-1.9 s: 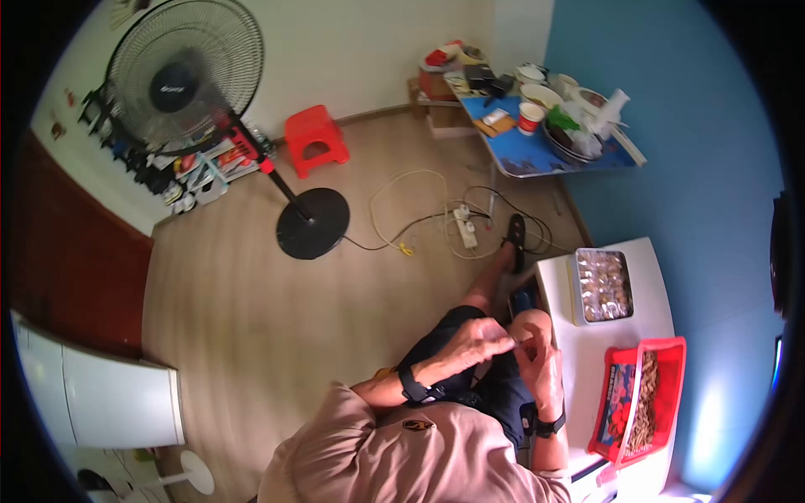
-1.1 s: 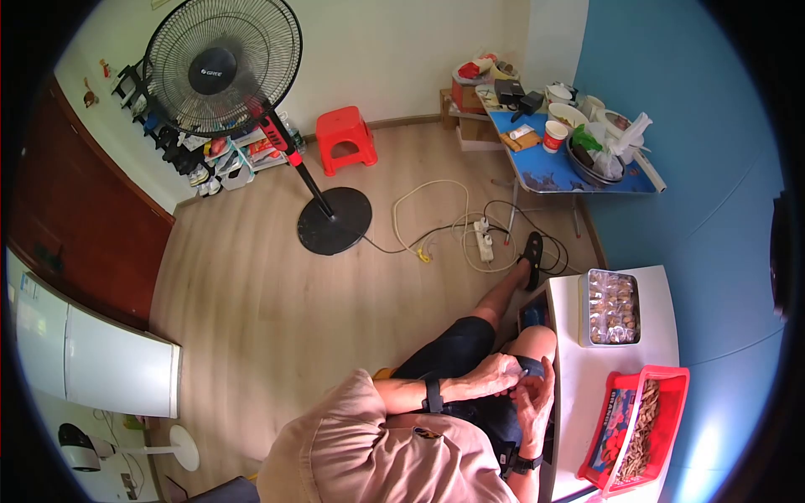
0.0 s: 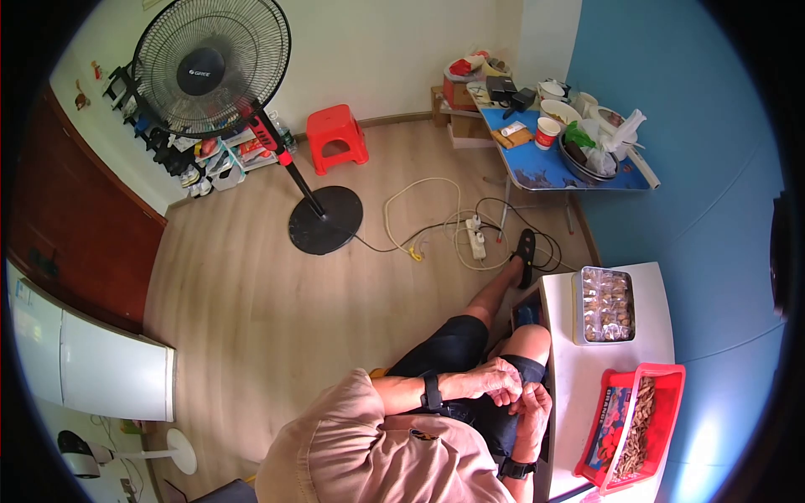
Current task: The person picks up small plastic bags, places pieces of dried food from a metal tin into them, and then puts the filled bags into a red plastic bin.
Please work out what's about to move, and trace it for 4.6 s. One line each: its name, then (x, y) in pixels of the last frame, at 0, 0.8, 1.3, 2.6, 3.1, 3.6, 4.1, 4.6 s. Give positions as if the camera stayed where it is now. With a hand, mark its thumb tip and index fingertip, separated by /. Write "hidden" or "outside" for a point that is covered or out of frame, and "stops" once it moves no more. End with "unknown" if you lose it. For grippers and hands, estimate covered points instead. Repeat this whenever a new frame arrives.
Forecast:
right hand: (531, 385)/(523, 390) (538, 387)/(529, 392) (523, 392)/(518, 394) (517, 391)/(518, 394) (529, 387)/(524, 392) (519, 393)/(517, 395) stops

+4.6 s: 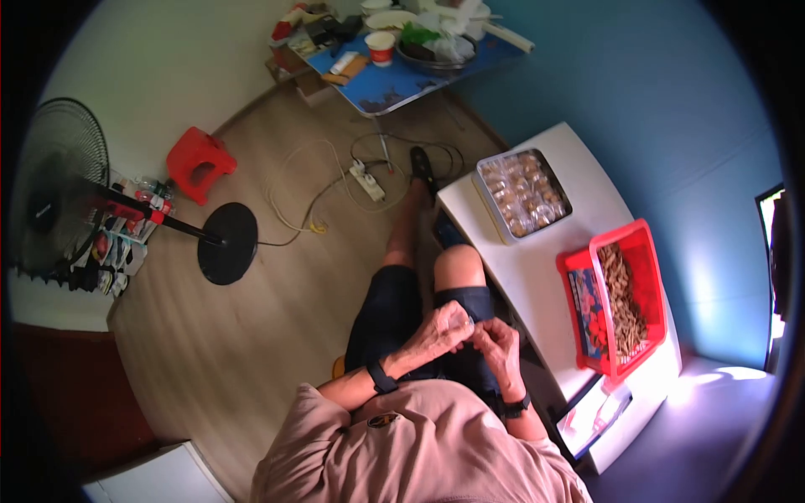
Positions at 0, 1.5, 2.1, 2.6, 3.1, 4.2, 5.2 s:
stack of small clear plastic bags: (463, 321) (585, 286) (610, 246) (577, 251) (542, 255) (490, 267) (428, 300)
small clear plastic bag: hidden (602, 304) (644, 259) (632, 255) (633, 261) (638, 267) (443, 291)
left hand: (472, 324)/(466, 328) (590, 298)/(593, 292) (621, 249)/(623, 249) (590, 257)/(594, 256) (551, 254)/(553, 253) (496, 261)/(502, 260) (437, 251)/(462, 269)
right hand: (475, 329)/(474, 333) (617, 301)/(610, 307) (655, 249)/(649, 254) (633, 247)/(633, 253) (635, 251)/(635, 254) (647, 260)/(643, 264) (450, 284)/(450, 285)

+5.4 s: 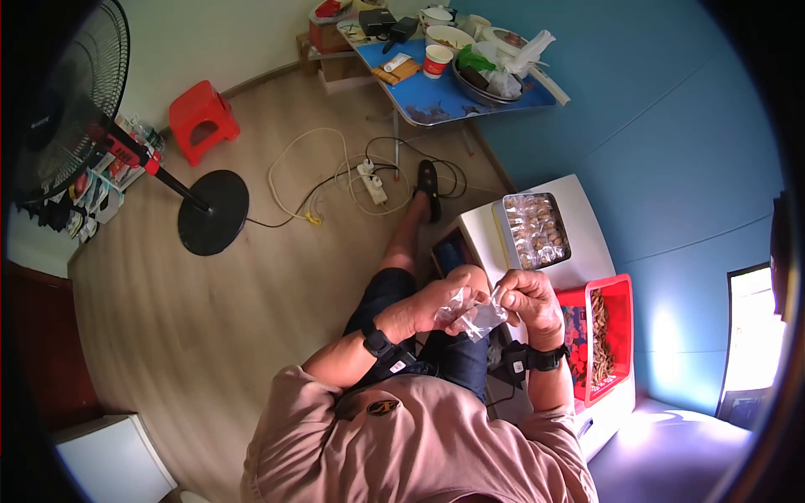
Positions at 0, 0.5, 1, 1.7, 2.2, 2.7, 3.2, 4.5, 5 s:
stack of small clear plastic bags: (450, 307) (450, 318) (453, 329) (452, 332) (449, 338) (452, 344) (460, 317) (456, 261) (475, 357)
small clear plastic bag: (485, 317) (468, 310) (473, 310) (469, 313) (470, 318) (484, 327) (515, 288) (536, 249) hidden
left hand: (465, 270)/(485, 302) (470, 295)/(478, 311) (465, 325)/(489, 325) (460, 326)/(488, 317) (455, 335)/(486, 316) (472, 336)/(489, 326) (472, 316)/(485, 313) (477, 265)/(477, 259) (482, 358)/(472, 355)
right hand: (504, 296)/(497, 299) (469, 301)/(468, 292) (474, 311)/(472, 295) (474, 313)/(468, 303) (469, 321)/(473, 308) (475, 328)/(481, 312) (511, 286)/(512, 278) (546, 263)/(544, 260) (492, 357)/(493, 352)

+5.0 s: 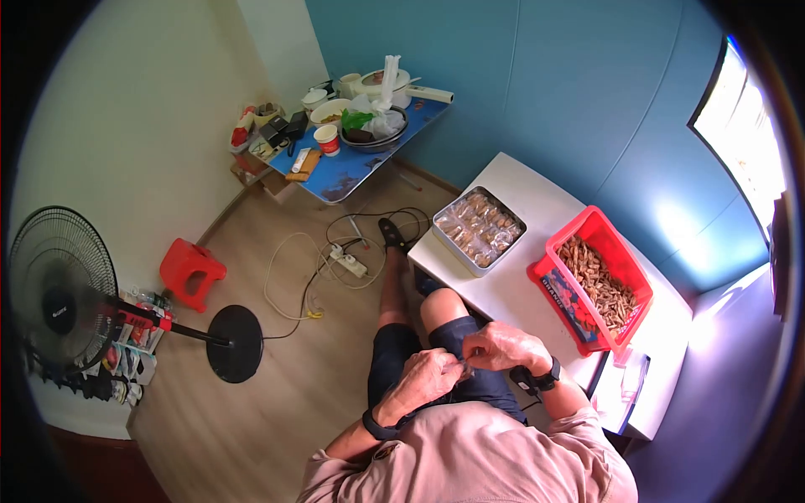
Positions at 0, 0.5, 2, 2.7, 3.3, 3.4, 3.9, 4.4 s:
stack of small clear plastic bags: (455, 367) (460, 385) (451, 364) (457, 361) (452, 349) (460, 344) (550, 291) (551, 278)
small clear plastic bag: hidden hidden hidden hidden (471, 356) (478, 352) (573, 304) (589, 258)
left hand: (461, 365)/(455, 367) (463, 383)/(458, 385) (458, 361)/(461, 366) (459, 360)/(456, 367) (469, 350)/(468, 348) (477, 346)/(476, 344) (562, 302)/(562, 293) (562, 278)/(564, 275)
right hand: (472, 361)/(471, 356) (472, 384)/(470, 377) (459, 366)/(459, 363) (471, 365)/(468, 365) (485, 346)/(475, 346) (490, 346)/(480, 348) (588, 292)/(587, 302) (600, 248)/(603, 251)

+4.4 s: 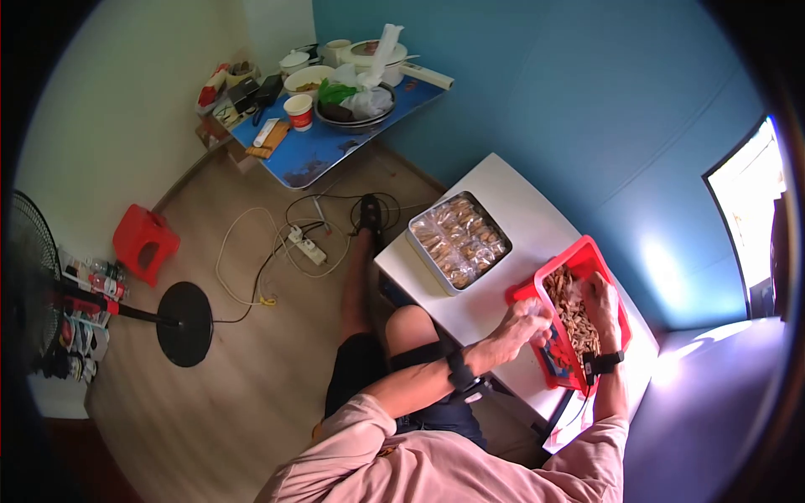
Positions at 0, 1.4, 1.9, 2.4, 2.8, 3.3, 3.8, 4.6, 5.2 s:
stack of small clear plastic bags: (536, 317) (421, 412) (419, 409) (409, 378) (385, 347) (384, 344) (387, 336) (397, 391) (408, 392)
small clear plastic bag: (575, 293) (436, 388) (435, 386) (447, 329) (448, 242) (447, 236) hidden hidden hidden
left hand: (548, 320)/(550, 316) (434, 398)/(446, 396) (435, 405)/(450, 395) (421, 382)/(445, 368) (391, 358)/(412, 339) (390, 353)/(407, 339) (413, 336)/(410, 338) (403, 390)/(406, 396) (419, 396)/(414, 403)
right hand: (589, 285)/(591, 288) (434, 385)/(437, 376) (435, 388)/(437, 381) (441, 330)/(439, 325) (448, 240)/(454, 229) (448, 235)/(450, 236) (424, 338)/(426, 338) (409, 397)/(409, 388) (414, 403)/(418, 401)

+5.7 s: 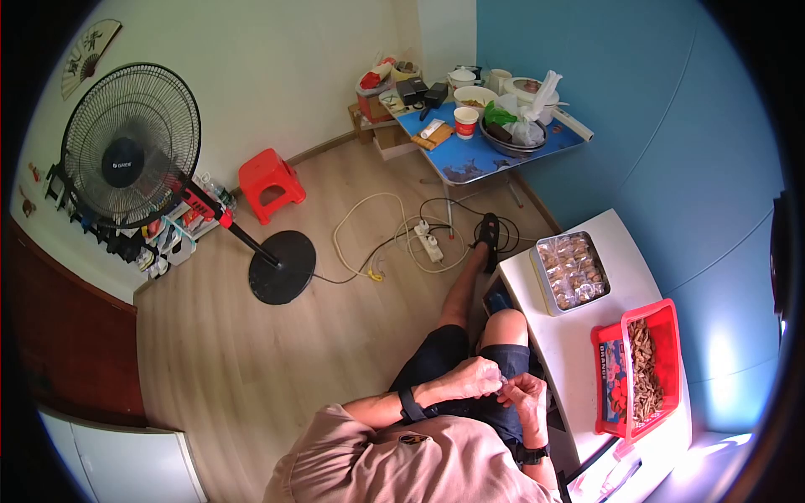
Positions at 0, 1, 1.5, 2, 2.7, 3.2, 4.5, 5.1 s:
stack of small clear plastic bags: (498, 377) (569, 380) (628, 360) (642, 344) (618, 350) (565, 341) (508, 341) (504, 326)
small clear plastic bag: hidden (577, 381) (639, 373) (656, 353) (657, 346) (648, 358) (560, 299) (562, 275)
left hand: (500, 385)/(493, 385) (578, 383)/(576, 383) (625, 373)/(631, 370) (644, 354)/(651, 354) (630, 346)/(633, 344) (582, 322)/(589, 341) (505, 356)/(530, 349) (510, 332)/(525, 333)
right hand: (505, 385)/(503, 388) (576, 391)/(567, 386) (650, 372)/(644, 381) (665, 353)/(663, 358) (669, 348)/(668, 349) (654, 356)/(652, 357) (556, 308)/(557, 299) (561, 279)/(566, 275)

